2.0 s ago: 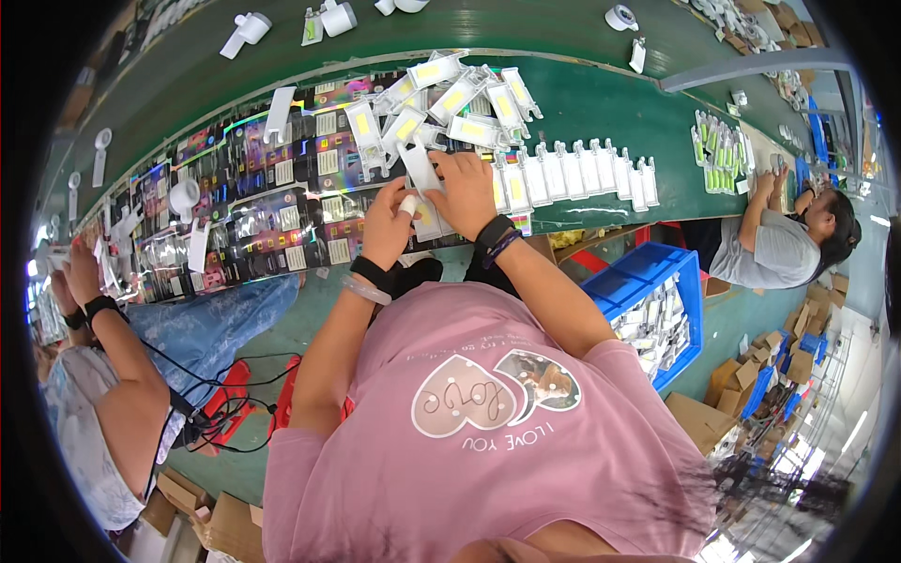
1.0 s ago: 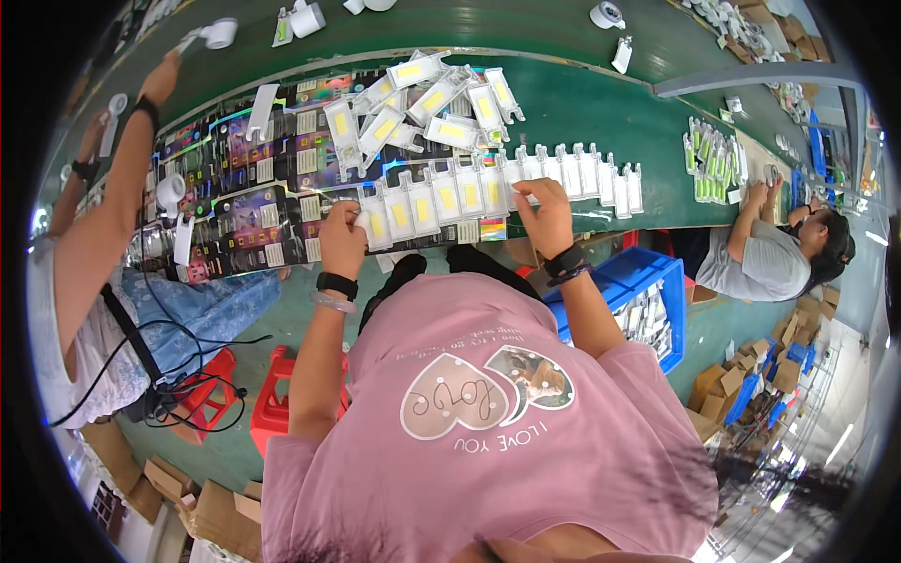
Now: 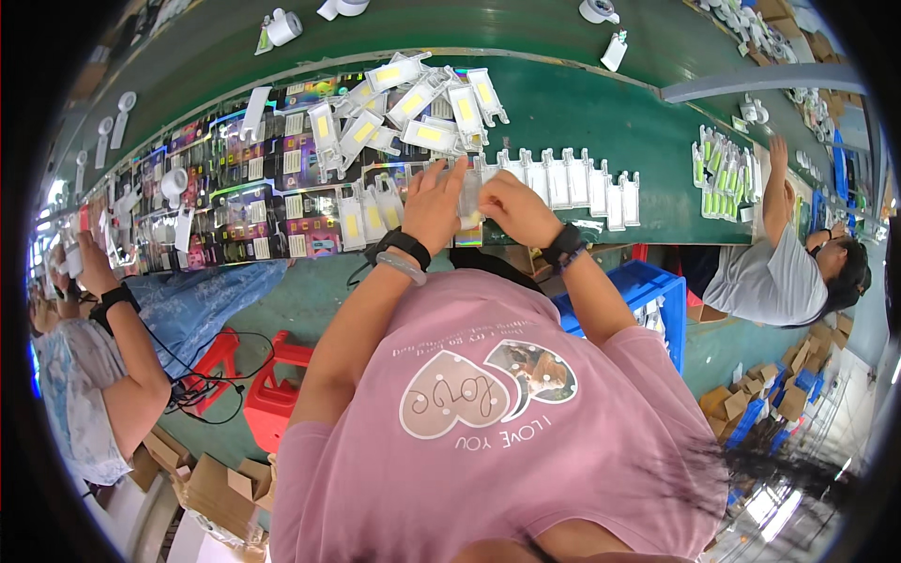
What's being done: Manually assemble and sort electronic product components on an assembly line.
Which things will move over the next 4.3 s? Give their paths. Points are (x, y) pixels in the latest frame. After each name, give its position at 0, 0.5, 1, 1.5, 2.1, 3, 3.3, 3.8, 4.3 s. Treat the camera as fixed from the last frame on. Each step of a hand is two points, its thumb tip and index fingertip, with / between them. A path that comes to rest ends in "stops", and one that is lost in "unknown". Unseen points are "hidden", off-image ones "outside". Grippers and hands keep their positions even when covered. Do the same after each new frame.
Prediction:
yellow adhesive backing strips: hidden hidden hidden (427, 200) hidden hidden (415, 241) (379, 214) hidden
left hand: (455, 211)/(464, 159) (433, 217)/(438, 158) (427, 208)/(439, 157) (413, 220)/(419, 159) (415, 220)/(417, 159) (396, 227)/(392, 164) (399, 230)/(392, 166) (381, 233)/(370, 171) (381, 232)/(369, 169)
right hand: (485, 206)/(488, 201) (454, 188)/(453, 187) (458, 198)/(461, 194) (439, 189)/(435, 191) (434, 211)/(436, 204) (403, 196)/(407, 193) (423, 230)/(424, 229) (384, 202)/(383, 199) (389, 222)/(395, 218)

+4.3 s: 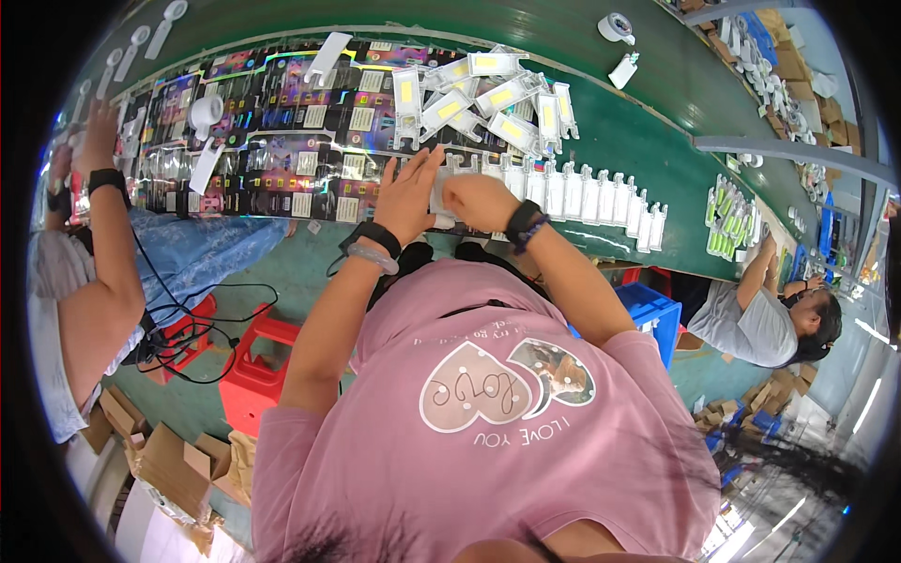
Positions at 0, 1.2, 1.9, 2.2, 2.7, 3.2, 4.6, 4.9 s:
yellow adhesive backing strips: hidden hidden (584, 289) (600, 266) hidden hidden hidden hidden
left hand: (432, 215)/(440, 149) (416, 220)/(418, 156) (414, 223)/(419, 154) (417, 222)/(422, 156) (430, 201)/(432, 155) (480, 278)/(507, 280) (567, 480)/(571, 471) (601, 445)/(599, 436)
right hand: (448, 206)/(453, 204) (423, 197)/(430, 197) (586, 286)/(582, 278) (606, 259)/(604, 255) (599, 266)/(595, 260) (497, 348)/(490, 342) (527, 482)/(527, 477) (575, 470)/(575, 465)

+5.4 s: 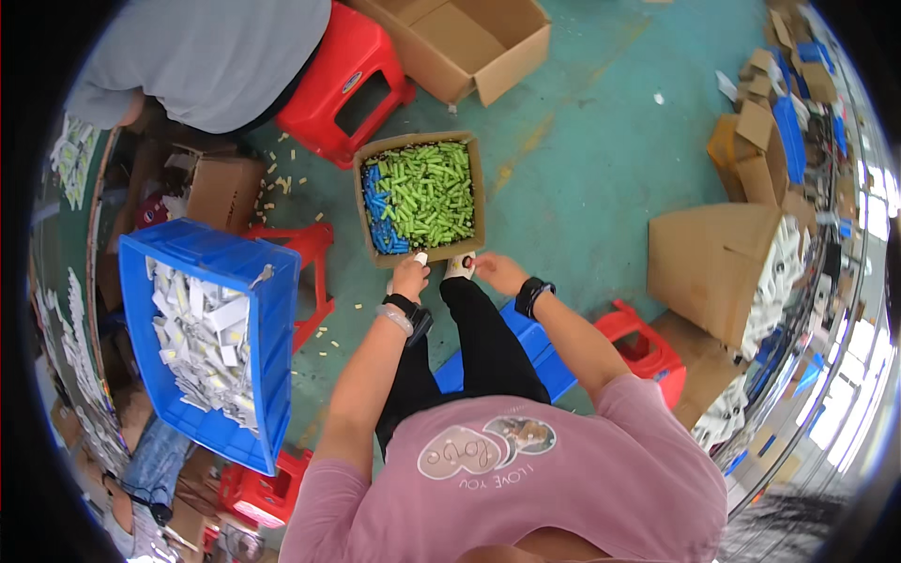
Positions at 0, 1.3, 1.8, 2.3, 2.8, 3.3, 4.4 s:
bunch of green batteries: hidden (435, 206) (434, 210) (447, 204) (419, 211) (208, 429) (143, 486)
left hand: (418, 258)/(422, 255) (409, 199)/(425, 215) (418, 209)/(432, 211) (431, 214)/(436, 207) (403, 240)/(409, 226) (223, 479)/(205, 447) (150, 502)/(139, 484)
right hand: (475, 271)/(475, 263) (411, 185)/(432, 176) (424, 208)/(437, 204) (440, 213)/(446, 205) (415, 235)/(418, 219) (225, 479)/(208, 459) (149, 504)/(143, 494)

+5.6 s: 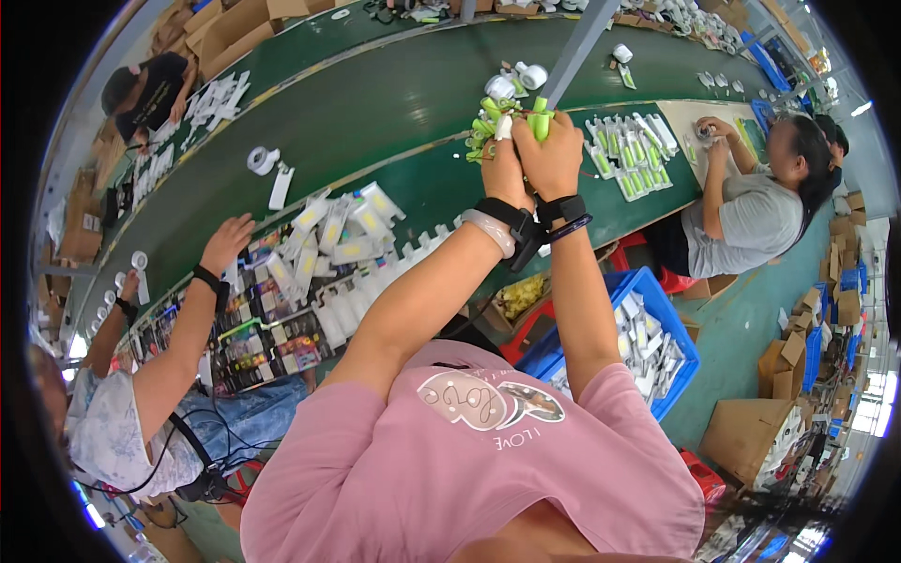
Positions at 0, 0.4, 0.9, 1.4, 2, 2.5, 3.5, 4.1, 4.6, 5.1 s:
bunch of green batteries: (510, 124) (517, 133) (519, 152) (527, 148) stops
green wired battery: hidden hidden (514, 219) (522, 214) (518, 229) (571, 212) (440, 235) (519, 212) (561, 220) (554, 222)
left hand: (504, 122)/(521, 120) (519, 116)/(527, 121) (500, 146)/(487, 142) (453, 200)/(453, 188) (508, 245)/(505, 192) (522, 253)/(528, 213) (461, 263)/(464, 243) (355, 316)/(353, 297) (409, 298)/(403, 261) (414, 302)/(409, 265)
right hand: (519, 121)/(527, 121) (528, 123)/(531, 129) (538, 148)/(550, 136) (515, 214)/(529, 225) (522, 220)/(531, 225) (581, 209)/(575, 218) (472, 227)/(455, 243) (530, 206)/(532, 214) (566, 226)/(575, 225) (561, 221)/(570, 219)

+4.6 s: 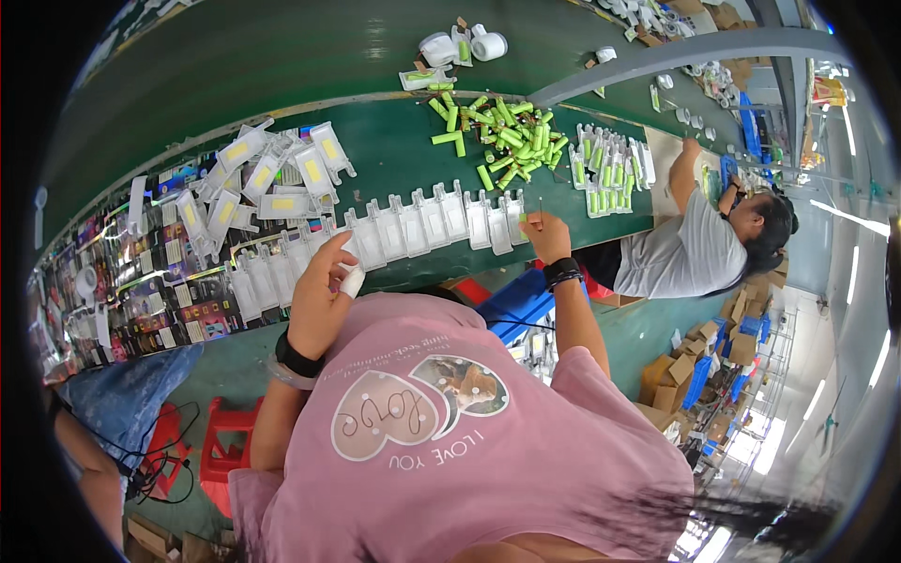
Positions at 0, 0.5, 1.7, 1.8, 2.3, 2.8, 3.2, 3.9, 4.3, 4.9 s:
green wired battery: (484, 177) (484, 177) (392, 224) (395, 234) (438, 290) (502, 228) (503, 231) (493, 227) stops
green wired battery: (441, 87) (441, 87) (441, 87) (441, 87) (441, 87) (441, 87) (441, 87) (377, 96) (373, 114) (370, 215)
left hand: (348, 282)/(349, 237) (352, 286)/(355, 242) (392, 262)/(378, 200) (391, 258)/(391, 216) (400, 286)/(410, 264) (400, 271)/(408, 251) (380, 257)/(386, 238) (343, 245)/(344, 227) (340, 224)/(346, 209) (359, 228)/(368, 219)
right hand: (522, 224)/(530, 225) (519, 218)/(528, 218) (403, 229)/(409, 209) (402, 240)/(408, 221) (450, 294)/(447, 284) (498, 238)/(503, 238) (507, 240)/(518, 234) (387, 96)/(379, 87) (377, 118)/(375, 107) (399, 228)/(399, 200)

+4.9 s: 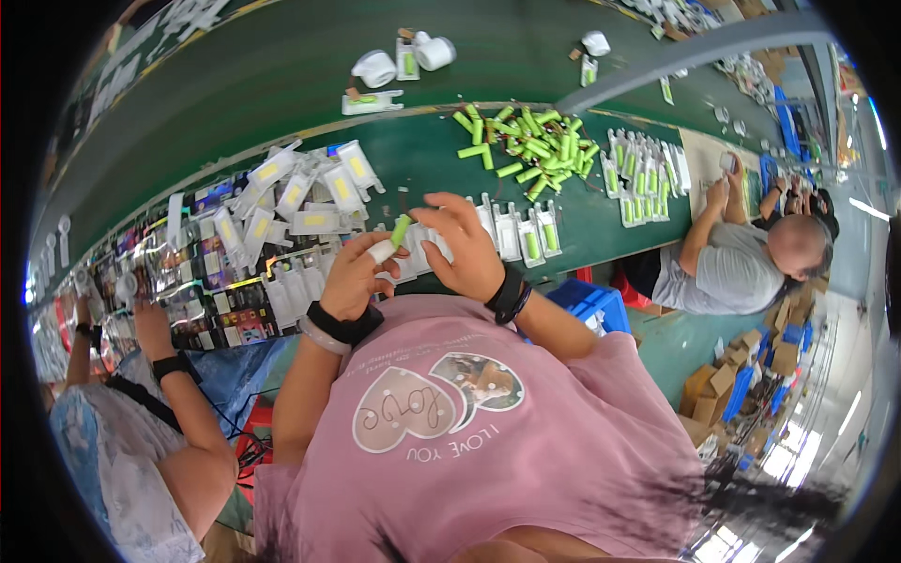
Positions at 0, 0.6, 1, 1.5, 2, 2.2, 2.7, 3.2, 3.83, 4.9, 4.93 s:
green wired battery: (400, 231) (520, 230) (510, 236) (511, 242) (511, 243) (511, 244) (510, 245) hidden hidden hidden hidden
green wired battery: (487, 156) (487, 156) (487, 156) (487, 156) (469, 150) (467, 161) (435, 253) (493, 230) (487, 225) hidden hidden
green wired battery: (470, 152) (470, 152) (470, 152) (470, 152) (470, 152) (470, 152) (470, 152) (470, 152) (470, 152) (441, 228) (441, 235)
left hand: (388, 244)/(398, 235) (446, 286)/(454, 270) (434, 286)/(444, 273) (414, 278)/(424, 267) (398, 278)/(404, 264) (401, 271)/(410, 259) (426, 241)/(434, 230) (418, 264)/(431, 248) (411, 268)/(427, 249) (420, 262)/(419, 232) (426, 265)/(421, 227)
right hand: (425, 245)/(424, 218) (511, 236)/(516, 232) (506, 240)/(518, 238) (508, 223)/(518, 212) (475, 156)/(470, 146) (470, 168)/(466, 153) (442, 265)/(443, 252) (491, 236)/(496, 224) (485, 233)/(494, 221) (444, 238)/(446, 221) (444, 245)/(446, 228)

